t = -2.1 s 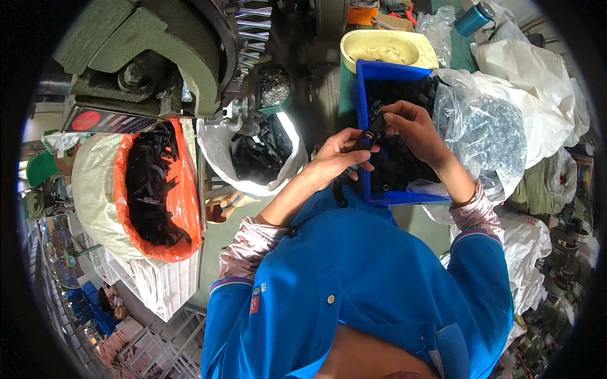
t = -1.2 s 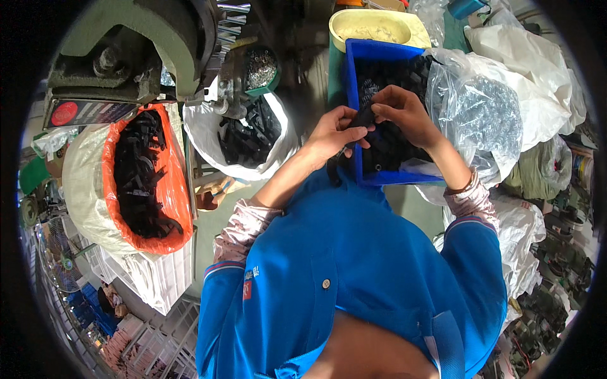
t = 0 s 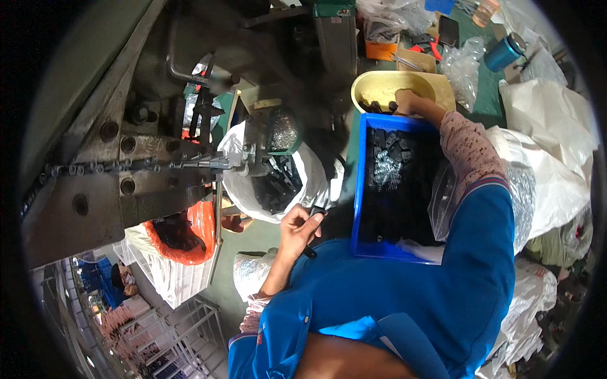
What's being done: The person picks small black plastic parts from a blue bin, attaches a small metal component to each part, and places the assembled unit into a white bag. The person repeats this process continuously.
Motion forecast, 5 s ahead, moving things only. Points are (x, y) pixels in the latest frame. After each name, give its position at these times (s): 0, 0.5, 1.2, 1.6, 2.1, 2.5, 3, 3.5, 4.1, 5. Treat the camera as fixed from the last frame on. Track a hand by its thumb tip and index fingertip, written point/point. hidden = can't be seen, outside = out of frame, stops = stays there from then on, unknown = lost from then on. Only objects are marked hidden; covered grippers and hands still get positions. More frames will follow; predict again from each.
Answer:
curved black plastic strap: (311, 224) (305, 200) (298, 175) (285, 177) (280, 157) (284, 146) (282, 144) (276, 145) (305, 142) hidden
small black plastic tab: hidden (380, 87) (328, 159) (310, 159) (300, 147) (307, 136) (304, 130) (296, 140) (315, 126) hidden
left hand: (318, 216)/(308, 224) (308, 202)/(302, 207) (278, 200)/(266, 203) (256, 203)/(244, 205) (238, 186)/(232, 168) (242, 174)/(240, 156) (237, 179)/(233, 167) (235, 179)/(233, 170) (238, 194)/(236, 181) (203, 194)/(213, 180)
right hand: (396, 115)/(401, 105) (388, 94)/(388, 91) (299, 185)/(296, 173) (271, 186)/(270, 174) (259, 174)/(254, 163) (262, 159)/(264, 154) (263, 157)/(265, 150) (304, 127)/(304, 113) (317, 120)/(320, 117) (242, 159)/(243, 157)

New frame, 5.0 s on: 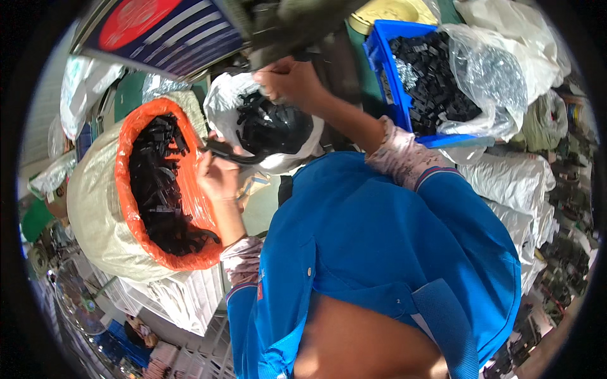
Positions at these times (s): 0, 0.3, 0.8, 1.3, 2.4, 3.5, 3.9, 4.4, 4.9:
curved black plastic strap: (228, 154) (298, 143) (369, 104) (380, 133) (377, 90) (323, 114) (313, 105) (347, 131) (350, 130)
black plastic buckle: hidden hidden (419, 104) (399, 110) (394, 88) (331, 105) (329, 97) (351, 104) (356, 103)
small metal clip: hidden hidden hidden hidden (413, 79) (342, 99) (339, 92) (354, 94) (358, 95)
small black plastic tab: hidden hidden hidden hidden hidden (353, 95) (350, 87) (360, 79) (360, 83)
left hand: (206, 152)/(213, 133) (296, 115)/(295, 108) (388, 106)/(385, 97) (396, 113)/(392, 107) (397, 96)/(391, 83) (340, 106)/(334, 104) (331, 98)/(324, 93) (359, 120)/(354, 100) (364, 118)/(355, 99)
right hand: (259, 80)/(259, 79) (334, 91)/(333, 84) (415, 109)/(416, 97) (415, 109)/(410, 100) (424, 75)/(415, 72) (365, 94)/(353, 88) (362, 85)/(350, 78) (371, 70)/(360, 66) (367, 74)/(357, 72)

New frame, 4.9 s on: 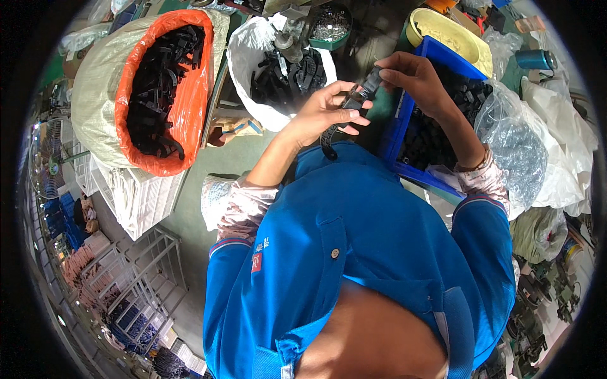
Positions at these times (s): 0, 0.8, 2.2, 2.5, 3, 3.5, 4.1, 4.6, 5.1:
curved black plastic strap: (340, 116) (344, 114) (342, 116) (329, 123) (324, 70) (305, 77) (301, 49) (311, 41) (301, 40)
black plastic buckle: (359, 95) (364, 92) (357, 103) (341, 109) (331, 64) (295, 67) hidden hidden hidden
small black plastic tab: hidden hidden hidden hidden (384, 42) (338, 66) (326, 45) (342, 38) (329, 38)
left hand: (358, 112)/(361, 91) (361, 110)/(366, 90) (357, 116)/(344, 123) (340, 114)/(328, 123) (326, 81)/(310, 87) (291, 84)/(273, 88) (269, 57)/(270, 42) (277, 47)/(274, 37) (271, 49)/(270, 37)
right hand: (384, 74)/(378, 68) (386, 74)/(380, 69) (428, 16)/(430, 23) (407, 17)/(410, 20) (399, 41)/(391, 31) (330, 66)/(327, 54) (300, 46)/(297, 32) (316, 36)/(317, 29) (350, 45)/(350, 31)

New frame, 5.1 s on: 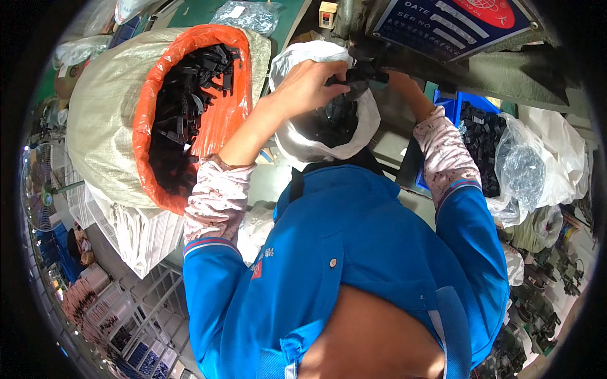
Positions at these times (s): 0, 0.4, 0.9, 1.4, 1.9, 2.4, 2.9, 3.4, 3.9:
curved black plastic strap: (349, 76) (361, 91) (362, 86) (359, 78) hidden hidden hidden hidden hidden
small black plastic tab: (377, 76) (386, 91) (381, 75) hidden hidden hidden hidden hidden hidden
curved black plastic strap: hidden hidden hidden (214, 94) (348, 125) (440, 156) (421, 130) (430, 128) (446, 130)
black plastic buckle: hidden hidden hidden hidden hidden (451, 158) (428, 158) (437, 156) (453, 154)
small metal clip: hidden hidden hidden hidden hidden hidden hidden (445, 147) (457, 156)
left hand: (343, 88)/(341, 76) (342, 107)/(341, 96) (237, 83)/(225, 74) (211, 107)/(216, 101) (359, 152)/(362, 132) (440, 168)/(447, 158) (429, 151)/(432, 144) (439, 150)/(437, 145) (456, 156)/(451, 145)
right hand: (381, 78)/(379, 63) (387, 68)/(388, 54) (392, 70)/(389, 67) (366, 68)/(362, 67) (444, 130)/(446, 124) (455, 162)/(455, 157) (443, 144)/(443, 135) (449, 150)/(451, 148) (461, 161)/(459, 156)

